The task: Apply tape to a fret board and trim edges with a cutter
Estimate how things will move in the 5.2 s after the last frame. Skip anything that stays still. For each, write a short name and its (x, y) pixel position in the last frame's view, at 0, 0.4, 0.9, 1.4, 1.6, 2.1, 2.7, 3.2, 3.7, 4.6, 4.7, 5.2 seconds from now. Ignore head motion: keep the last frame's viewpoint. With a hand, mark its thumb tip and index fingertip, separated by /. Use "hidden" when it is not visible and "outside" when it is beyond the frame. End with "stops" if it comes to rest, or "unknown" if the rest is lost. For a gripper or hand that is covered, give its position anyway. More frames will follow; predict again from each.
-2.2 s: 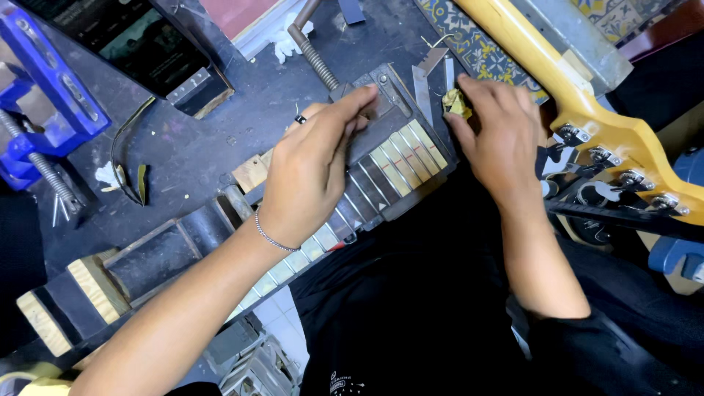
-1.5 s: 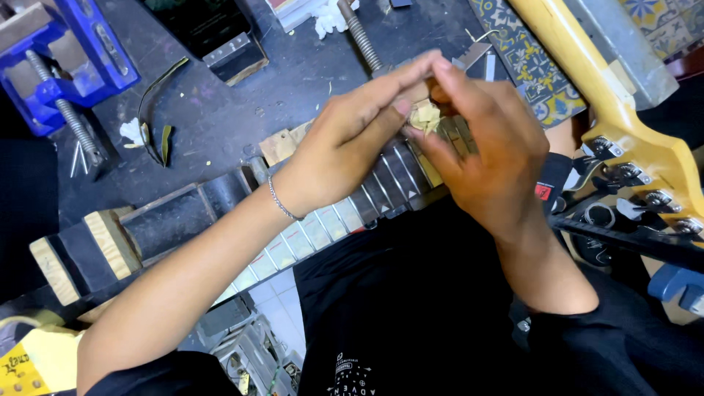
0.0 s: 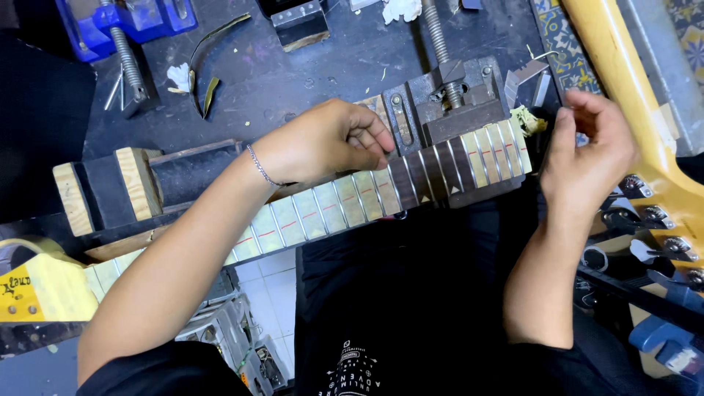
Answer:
steel cutter blade: (556, 84) (553, 91) (544, 136) (563, 139) stops
left hand: (385, 164)/(391, 155) (384, 167)/(395, 163) (385, 168)/(399, 160) (383, 160)/(385, 165) (376, 160)/(378, 165) (378, 160)/(372, 165) (376, 162)/(380, 163) (380, 164)/(370, 170) (377, 172)/(369, 169) (379, 171)/(366, 176) (379, 171)/(366, 176) (383, 168)/(354, 179)
right hand: (571, 113)/(571, 94) (565, 119)/(572, 112) (545, 154)/(542, 141) (531, 148)/(527, 133) (529, 147)/(525, 132) (529, 148)/(526, 133) (531, 150)/(529, 134) (532, 159)/(529, 140) (534, 160)/(531, 142) stops

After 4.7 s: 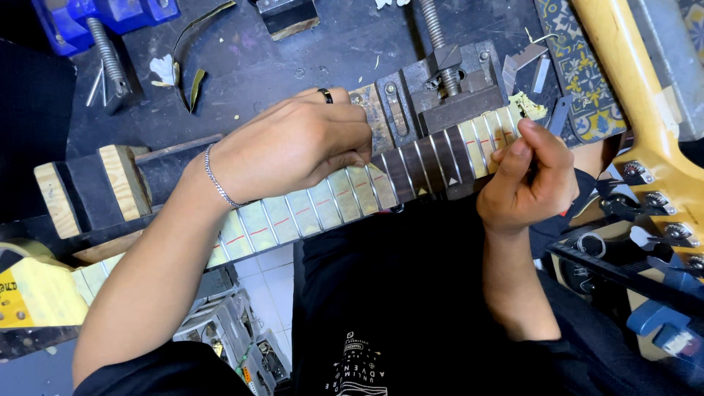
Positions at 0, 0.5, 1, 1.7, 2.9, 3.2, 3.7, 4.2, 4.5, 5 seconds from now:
masking tape strip with red mark: (383, 187) (385, 188) (386, 191) (390, 197) (387, 212) (393, 227) (405, 239) (438, 199) (459, 174) (463, 155)
left hand: (369, 158)/(355, 163) (372, 155)/(343, 167) (370, 166)/(342, 182) (376, 178)/(353, 204) (390, 248)/(384, 247) (405, 273)/(394, 281) (409, 278)/(402, 282) (450, 231)/(435, 249) (456, 135)/(463, 135) (470, 112)/(464, 109)
right hand: (528, 144)/(530, 126) (529, 144)/(530, 128) (530, 145)/(529, 127) (519, 145)/(518, 131) (395, 203)/(387, 196) (399, 208)/(391, 211) (410, 225)/(401, 224) (442, 249)/(445, 247) (464, 200)/(486, 172) (473, 178)/(499, 164)

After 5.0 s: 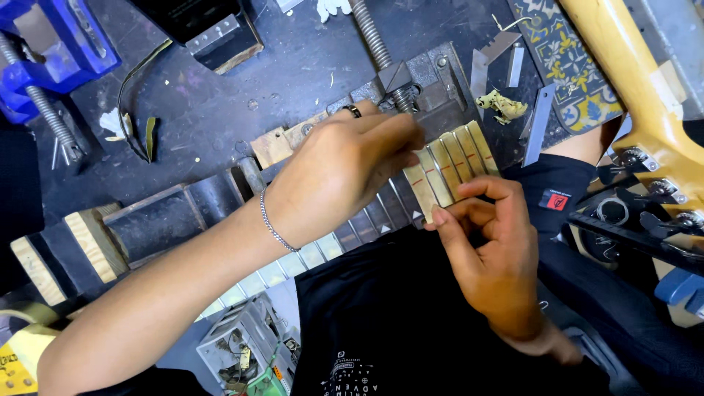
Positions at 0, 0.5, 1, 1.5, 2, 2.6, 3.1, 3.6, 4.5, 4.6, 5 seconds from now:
left hand: (415, 155)/(406, 155) (410, 156)/(404, 149) (406, 150)/(403, 138) (406, 150)/(403, 132) (406, 149)/(404, 133) (403, 159)/(398, 120) (400, 162)/(401, 147) (408, 178)/(406, 142) (428, 213)/(413, 141) (432, 216)/(415, 144) (410, 177)/(406, 153)
right hand: (437, 213)/(463, 195) (437, 216)/(466, 198) (436, 217)/(468, 206) (437, 216)/(467, 211) (439, 217)/(470, 210) (441, 217)/(470, 213) (437, 218)/(471, 215) (437, 216)/(468, 216) (444, 218)/(471, 212) (448, 220)/(471, 216) (466, 220)/(479, 216)

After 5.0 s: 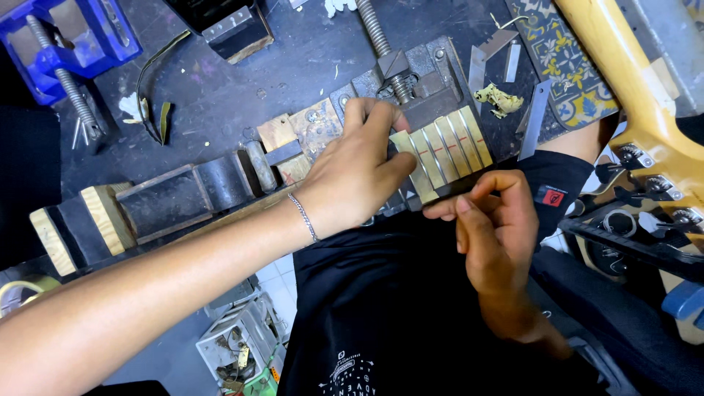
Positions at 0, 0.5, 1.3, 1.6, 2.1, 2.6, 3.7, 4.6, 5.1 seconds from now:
left hand: (408, 155)/(405, 134) (395, 138)/(397, 140) (390, 102)/(393, 135) (390, 114)/(389, 134) (390, 117)/(385, 138) (387, 118)/(375, 151) (384, 118)/(382, 146) (386, 121)/(381, 148) (394, 137)/(399, 142)
right hand: (461, 201)/(474, 197) (493, 167)/(518, 147) (422, 184)/(439, 71) (411, 164)/(430, 54) (402, 140)/(415, 46) (405, 143)/(410, 38) (426, 193)/(441, 78) (402, 139)/(408, 37) (509, 200)/(532, 105)

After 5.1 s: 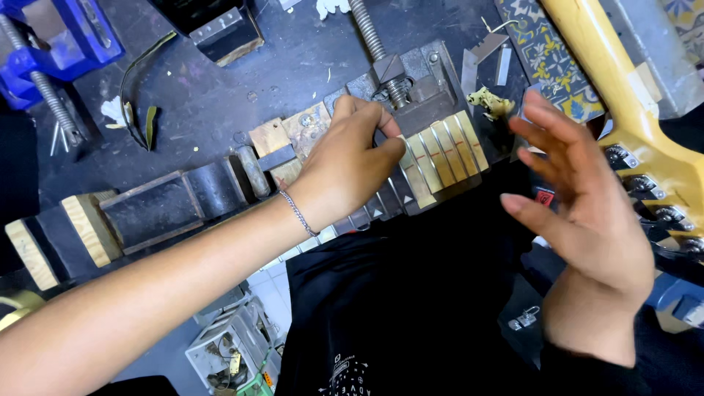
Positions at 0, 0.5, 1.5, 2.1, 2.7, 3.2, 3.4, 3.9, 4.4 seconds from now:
steel cutter blade: (528, 99) (530, 113) (485, 150) (420, 144) (418, 142) (417, 140) (417, 139) (423, 159) (438, 195)
left hand: (392, 142)/(396, 147) (401, 156)/(403, 99) (398, 143)/(413, 84) (387, 136)/(382, 97) (385, 134)/(379, 107) stops
right hand: (508, 204)/(530, 111) (518, 143)/(567, 107) (479, 198)/(490, 154) (439, 189)/(435, 152) (439, 193)/(434, 156) (441, 189)/(430, 153) (442, 188)/(430, 154) (453, 215)/(441, 176) (469, 245)/(455, 209)

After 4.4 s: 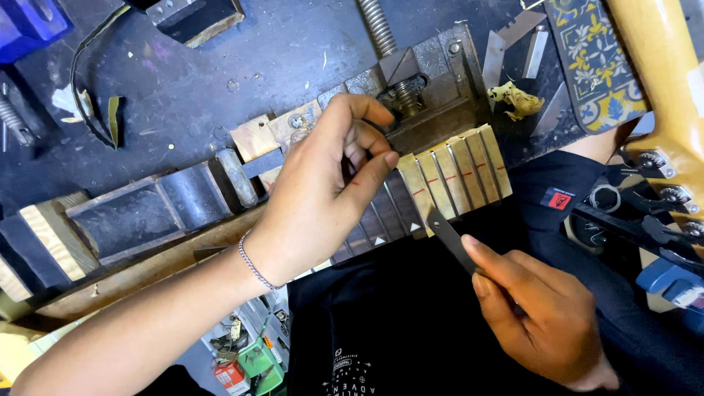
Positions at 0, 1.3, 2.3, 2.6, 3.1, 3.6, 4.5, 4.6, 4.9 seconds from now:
steel cutter blade: (452, 241) (453, 251) (510, 245) (521, 251) (440, 192) (434, 189) (440, 209) stops
left hand: (388, 158)/(386, 126) (429, 228)/(420, 217) (382, 117)/(382, 117) (370, 104)/(373, 109) (393, 176)/(395, 180) (396, 183)/(398, 179) (399, 176)/(410, 164) (396, 170)/(414, 159) (391, 161)/(408, 161)
right hand: (480, 280)/(467, 239) (479, 289)/(473, 255) (548, 294)/(516, 232) (554, 303)/(510, 244) (452, 235)/(459, 183) (453, 231)/(449, 183) (455, 251)/(458, 202) (454, 253)/(458, 200) (454, 249)/(455, 197)

